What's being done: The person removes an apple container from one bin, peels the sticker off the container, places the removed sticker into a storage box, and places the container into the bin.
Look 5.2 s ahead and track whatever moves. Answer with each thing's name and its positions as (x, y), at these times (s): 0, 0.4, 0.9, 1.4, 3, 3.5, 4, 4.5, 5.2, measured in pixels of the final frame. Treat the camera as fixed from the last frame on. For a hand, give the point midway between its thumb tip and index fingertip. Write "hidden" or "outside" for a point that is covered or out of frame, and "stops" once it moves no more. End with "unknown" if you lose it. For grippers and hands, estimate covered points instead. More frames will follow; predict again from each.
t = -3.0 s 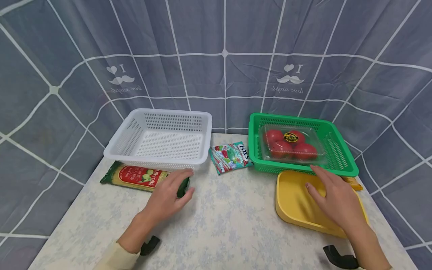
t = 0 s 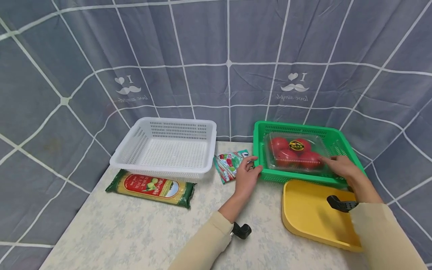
clear plastic container of red fruit: (297, 153) (297, 153) (297, 153) (296, 153) (302, 150) (304, 149) (306, 148) (308, 146) (304, 146)
round black and yellow sticker: (296, 146) (296, 146) (296, 146) (296, 146) (300, 142) (302, 141) (304, 140) (306, 136) (303, 136)

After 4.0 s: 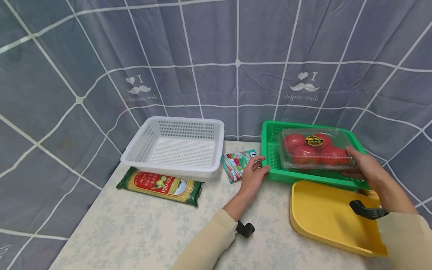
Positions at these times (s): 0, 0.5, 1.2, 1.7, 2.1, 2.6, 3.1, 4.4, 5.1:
clear plastic container of red fruit: (316, 149) (317, 147) (313, 147) (309, 151) (306, 155) (301, 162) (295, 170) (280, 198) (263, 212)
round black and yellow sticker: (314, 140) (316, 137) (312, 136) (309, 141) (306, 146) (300, 152) (295, 159) (281, 187) (262, 200)
left hand: (266, 161) (266, 161) (266, 162) (266, 162) (264, 162) (253, 160) (249, 163) (233, 178) (218, 189)
right hand: (344, 151) (349, 148) (345, 148) (342, 153) (339, 159) (334, 165) (329, 174) (323, 195) (305, 209)

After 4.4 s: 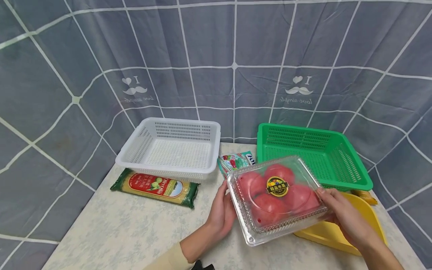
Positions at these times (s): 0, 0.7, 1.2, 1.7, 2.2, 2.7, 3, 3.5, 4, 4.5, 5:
clear plastic container of red fruit: (276, 198) (259, 212) (251, 217) (243, 221) (239, 224) stops
round black and yellow sticker: (277, 187) (259, 200) (249, 207) (241, 212) (238, 215) stops
left hand: (230, 179) (215, 189) (213, 193) (208, 193) (210, 197) stops
right hand: (318, 195) (300, 209) (291, 221) (280, 236) (275, 243) (276, 242) (281, 228) (265, 211) (247, 206) (239, 210) (238, 211)

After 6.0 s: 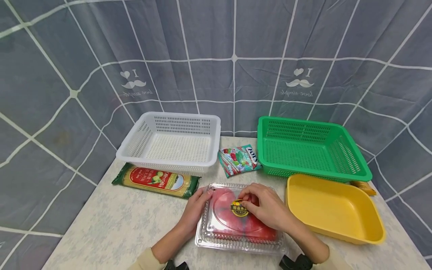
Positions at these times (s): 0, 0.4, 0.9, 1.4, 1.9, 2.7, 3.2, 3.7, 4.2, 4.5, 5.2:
round black and yellow sticker: (239, 208) (239, 208) (239, 209) (241, 209) (241, 209) (243, 209) (245, 207) (249, 204) (256, 200) (260, 197) (281, 189)
right hand: (239, 202) (237, 204) (239, 202) (241, 203) (241, 204) (244, 205) (246, 201) (250, 199) (258, 195) (264, 193) (283, 186)

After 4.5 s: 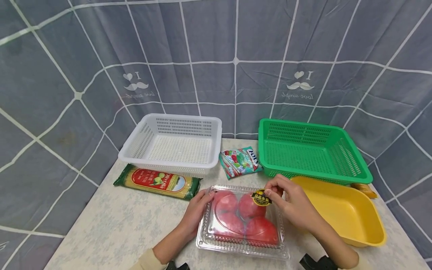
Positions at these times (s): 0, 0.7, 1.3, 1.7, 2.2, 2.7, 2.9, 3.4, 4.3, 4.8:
round black and yellow sticker: (261, 198) (282, 191) (294, 187) (301, 188) (309, 195) (313, 204) (313, 205) stops
right hand: (265, 194) (284, 187) (296, 185) (302, 184) (310, 191) (313, 201) (313, 205) (314, 209) (314, 205) (315, 205)

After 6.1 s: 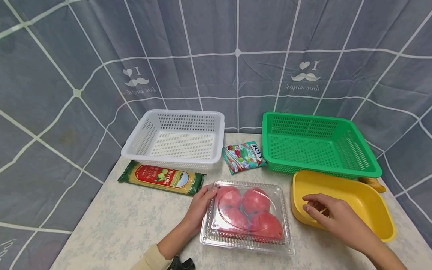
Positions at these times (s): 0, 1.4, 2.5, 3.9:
left hand: (216, 188) (216, 189) (214, 188) (176, 153)
right hand: (302, 205) (282, 224) (279, 222) (279, 221)

